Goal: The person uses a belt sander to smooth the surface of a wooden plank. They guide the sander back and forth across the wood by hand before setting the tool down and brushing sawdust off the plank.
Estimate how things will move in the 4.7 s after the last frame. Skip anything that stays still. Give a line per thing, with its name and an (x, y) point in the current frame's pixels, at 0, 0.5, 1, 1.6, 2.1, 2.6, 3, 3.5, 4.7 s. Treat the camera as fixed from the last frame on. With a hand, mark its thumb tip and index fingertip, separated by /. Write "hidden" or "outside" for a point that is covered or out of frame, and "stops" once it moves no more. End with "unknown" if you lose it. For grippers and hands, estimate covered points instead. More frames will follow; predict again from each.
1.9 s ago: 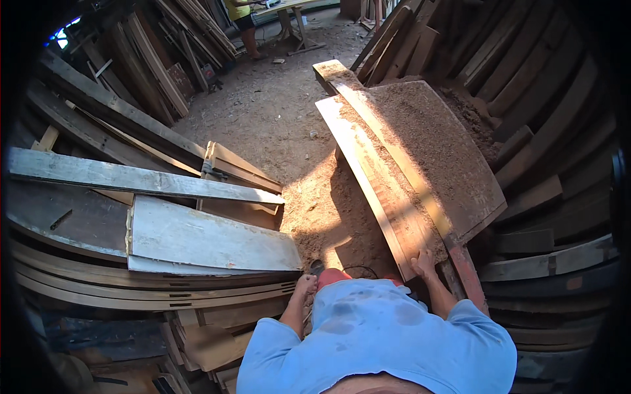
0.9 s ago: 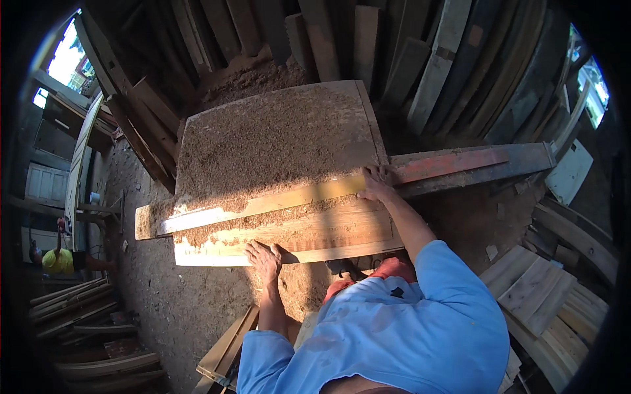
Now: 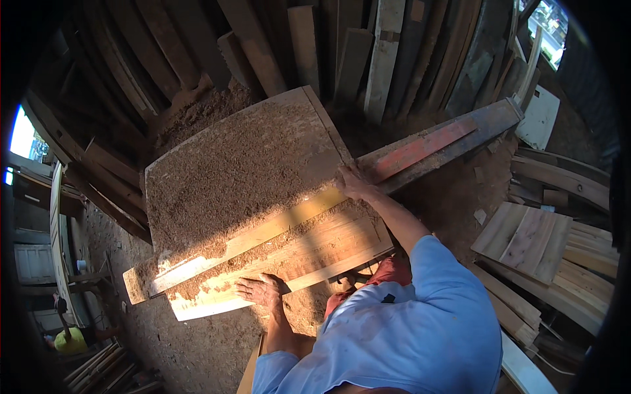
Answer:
large sawdust-covered wooden panel: (258, 202) (258, 202) (258, 202) (256, 205) (252, 215) (254, 218) (249, 216) (247, 220) (260, 223)
long yellow and red strip: (310, 208) (314, 212) (312, 204) (288, 205) stops
left hand: (261, 276)/(239, 280) (259, 278)/(236, 282) (258, 279)/(235, 283) (265, 274)/(241, 279) (220, 299)/(226, 294) (224, 300)/(227, 297) (198, 307)/(190, 318) (182, 303)/(184, 309) (216, 330)/(219, 334)
right hand: (336, 188)/(342, 167) (367, 171)/(373, 166) (361, 155)/(368, 154) (384, 215)/(388, 220) (387, 209)/(390, 212) (386, 206)/(386, 209) (390, 203)/(390, 205) (399, 196)/(403, 201) (419, 177)/(421, 183)

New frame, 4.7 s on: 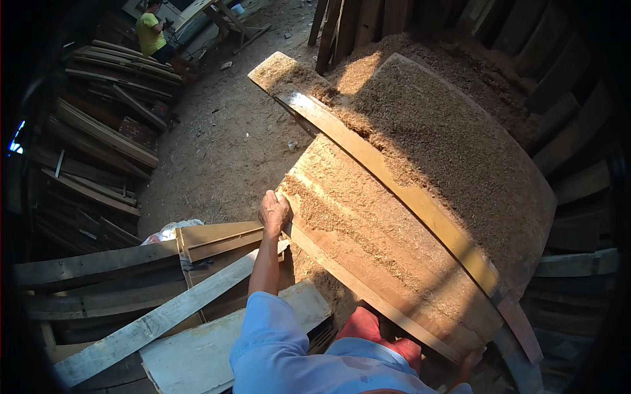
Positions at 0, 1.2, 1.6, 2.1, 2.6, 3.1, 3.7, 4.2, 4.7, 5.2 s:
large sawdust-covered wooden panel: (419, 202) (441, 212) (438, 207) stops
left hand: (280, 193)/(275, 197) (295, 247)/(287, 247) (299, 253)/(291, 252) (298, 247)/(293, 244) (298, 246)/(296, 246) (299, 246)/(297, 247) (297, 248)/(297, 249) (299, 245)/(299, 246) (298, 247)/(298, 249) (293, 249)/(293, 253)
right hand: (487, 344)/(479, 344) (478, 333)/(469, 329) (483, 322)/(474, 318) (482, 320)/(474, 317) (481, 320)/(474, 318) (481, 321)/(475, 318) (482, 322)/(474, 320) stops

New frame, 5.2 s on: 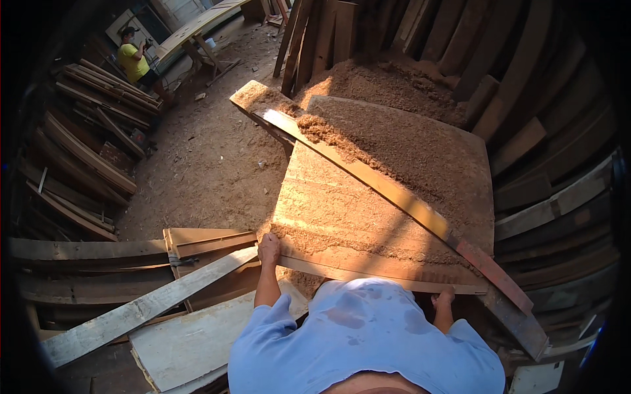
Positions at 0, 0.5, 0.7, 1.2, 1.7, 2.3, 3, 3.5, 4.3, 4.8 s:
large sawdust-covered wooden panel: (386, 192) (390, 196) (394, 202) (404, 203) (393, 205) (390, 211) (377, 223) (377, 218) (366, 211) (370, 208)
left hand: (272, 234)/(272, 240) (279, 247)/(277, 253) (284, 258)/(282, 264) (281, 247)/(276, 250) (292, 227)/(291, 232) (288, 243)/(288, 250) (280, 278)/(282, 282) (287, 286)/(288, 291) (288, 286)/(291, 288) (301, 293)/(303, 295)
right hand: (453, 285)/(444, 286) (452, 284)/(440, 286) (452, 282)/(440, 286) (447, 281)/(437, 283) (454, 285)/(446, 285) (452, 290)/(442, 294) (449, 293)/(441, 291) (449, 284)/(438, 283) (435, 271)/(424, 272) (413, 284)/(403, 283)

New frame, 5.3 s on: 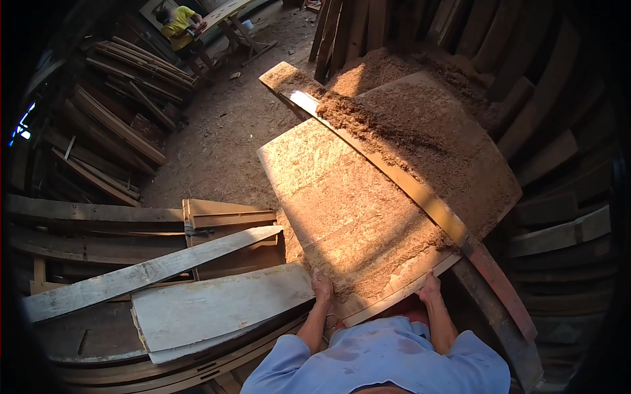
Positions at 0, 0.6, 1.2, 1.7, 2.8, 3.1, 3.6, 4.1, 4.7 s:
large sawdust-covered wooden panel: (386, 192) (383, 187) (385, 186) (390, 182) (394, 173) (385, 175) (386, 171) stops
left hand: (317, 268)/(321, 271) (318, 269)/(325, 273) (318, 269)/(328, 276) (329, 268)/(334, 271) (333, 256)/(339, 259) (329, 257)/(332, 260) (307, 208)/(304, 215) (301, 206)/(301, 211) (301, 204)/(301, 212)
right hand: (430, 268)/(422, 268) (419, 276)/(408, 273) (418, 276)/(410, 274) (426, 265)/(418, 265) (430, 257)/(419, 258) (421, 263)/(416, 269) (421, 269)/(418, 275) (422, 274)/(414, 279) (411, 278)/(407, 287)

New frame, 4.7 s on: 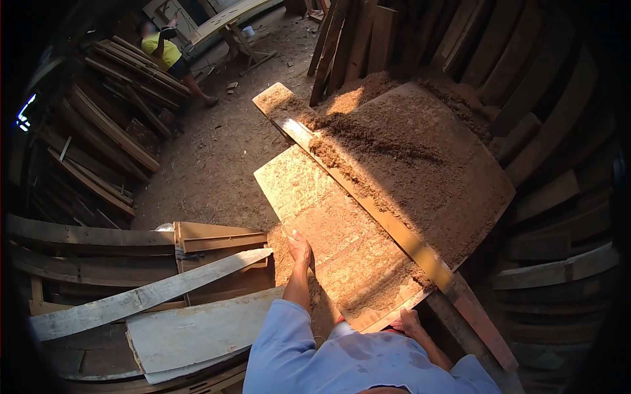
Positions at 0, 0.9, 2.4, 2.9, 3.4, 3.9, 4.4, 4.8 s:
long yellow and red strip: (421, 253) (421, 253) (411, 278) (413, 266) (409, 258) stops
left hand: (295, 231)/(295, 238) (292, 221)/(295, 229) (320, 282)/(325, 285) (332, 284)/(339, 286) (358, 285)/(348, 269) (364, 286)/(369, 267) (290, 211)/(279, 212) (298, 214)/(299, 219)
right hand: (401, 307)/(397, 315) (397, 301)/(395, 309) (430, 299)/(442, 296) (444, 288)/(453, 284) (415, 286)/(436, 278) (415, 286)/(441, 281) (416, 291)/(442, 284) (416, 292)/(442, 284)

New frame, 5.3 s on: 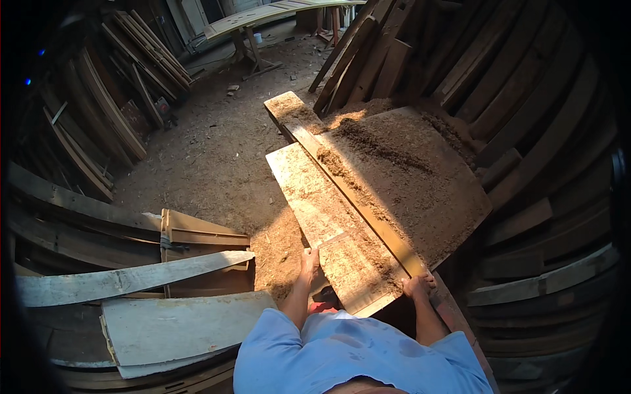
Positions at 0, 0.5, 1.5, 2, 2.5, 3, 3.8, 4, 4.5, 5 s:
long yellow and red strip: (402, 251) (409, 263) stops
red and black power sander: hidden hidden (391, 363) (391, 363) (391, 363) (391, 363) (386, 354) (393, 343) (340, 325) (327, 300)
left hand: (319, 246)/(320, 252) (346, 306)/(345, 313) (320, 242)/(311, 223) (371, 276)/(374, 255) (365, 272)/(365, 251) (359, 277)/(362, 255) (366, 279)/(369, 257) (366, 282)/(368, 260) (381, 286)/(382, 264) (265, 226)/(257, 222)
right hand: (406, 283)/(431, 277) (395, 319)/(401, 312) (375, 335)/(371, 340) (366, 353)/(368, 355) (369, 365)/(365, 368) (372, 367)/(376, 368) (374, 357)/(382, 352) (373, 346)/(379, 343) (339, 338)/(345, 337) (324, 322)/(330, 314)

